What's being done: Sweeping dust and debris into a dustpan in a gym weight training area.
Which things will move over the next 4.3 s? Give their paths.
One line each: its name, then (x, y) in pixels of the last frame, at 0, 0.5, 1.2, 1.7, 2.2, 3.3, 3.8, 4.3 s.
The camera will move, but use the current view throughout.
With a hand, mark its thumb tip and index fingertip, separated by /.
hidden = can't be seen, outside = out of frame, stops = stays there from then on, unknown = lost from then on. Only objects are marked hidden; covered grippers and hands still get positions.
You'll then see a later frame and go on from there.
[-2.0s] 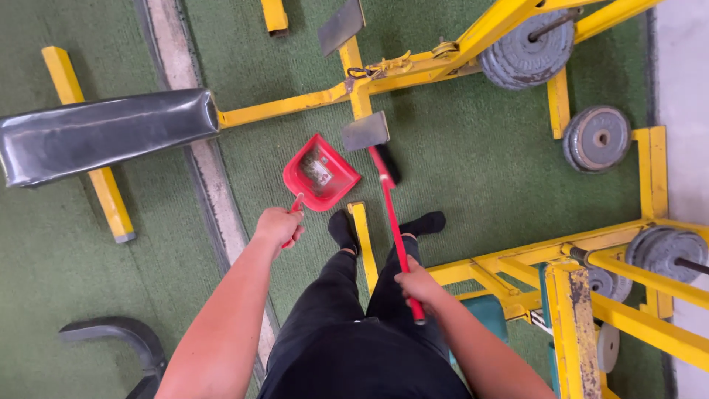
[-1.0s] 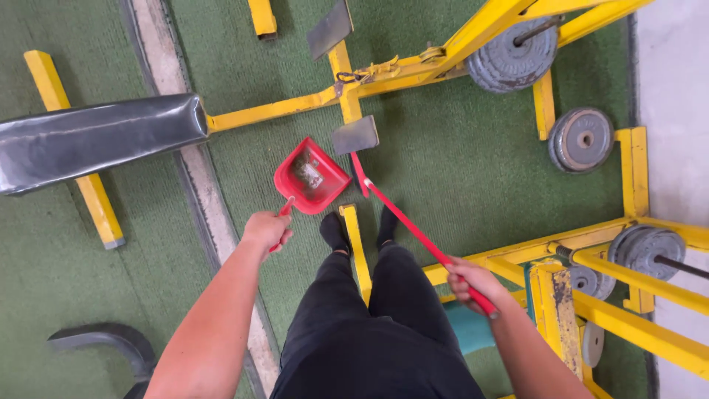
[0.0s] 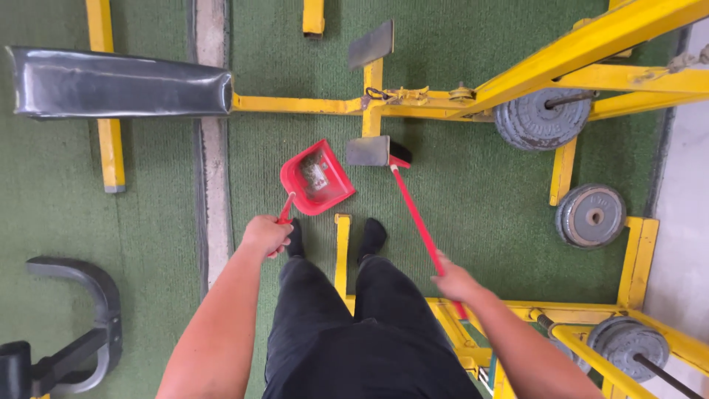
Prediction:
red long-handled dustpan: (316, 180) (270, 174) (222, 164) (224, 163) (217, 163) (194, 136) (196, 126) (198, 133)
red broom with black bristles: (417, 216) (439, 208) (385, 236) (312, 248) (294, 235) (287, 194) (304, 173) (291, 151)
left hand: (290, 227)/(288, 231) (221, 221)/(222, 224) (196, 207)/(192, 214) (212, 188)/(204, 199) (211, 195)/(203, 206) (189, 178)/(190, 186) (198, 166)/(201, 177) (189, 175)/(188, 188)
right hand: (432, 276)/(440, 246) (421, 252)/(427, 244) (367, 295)/(387, 279) (309, 317)/(328, 295) (278, 287)/(288, 272) (295, 224)/(301, 215) (315, 213)/(320, 199) (318, 189)/(321, 163)

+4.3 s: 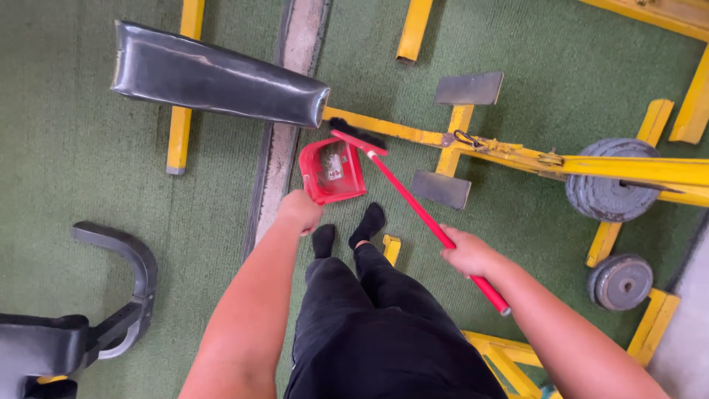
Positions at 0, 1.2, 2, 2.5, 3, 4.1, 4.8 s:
red long-handled dustpan: (332, 171) (304, 196) (290, 211) (303, 217) stops
red broom with black bristles: (415, 205) (401, 215) (396, 242) (396, 226) (400, 199) (392, 201) (387, 230)
left hand: (316, 211)/(313, 223) (308, 242)/(308, 248) (306, 255)/(306, 260) (313, 260)/(312, 264) (324, 259)/(328, 270) stops
right hand: (443, 252)/(441, 222) (423, 251)/(424, 227) (413, 290)/(422, 268) (427, 284)/(421, 248) (453, 263)/(464, 255) (448, 253)/(439, 227) (434, 269)/(427, 238)

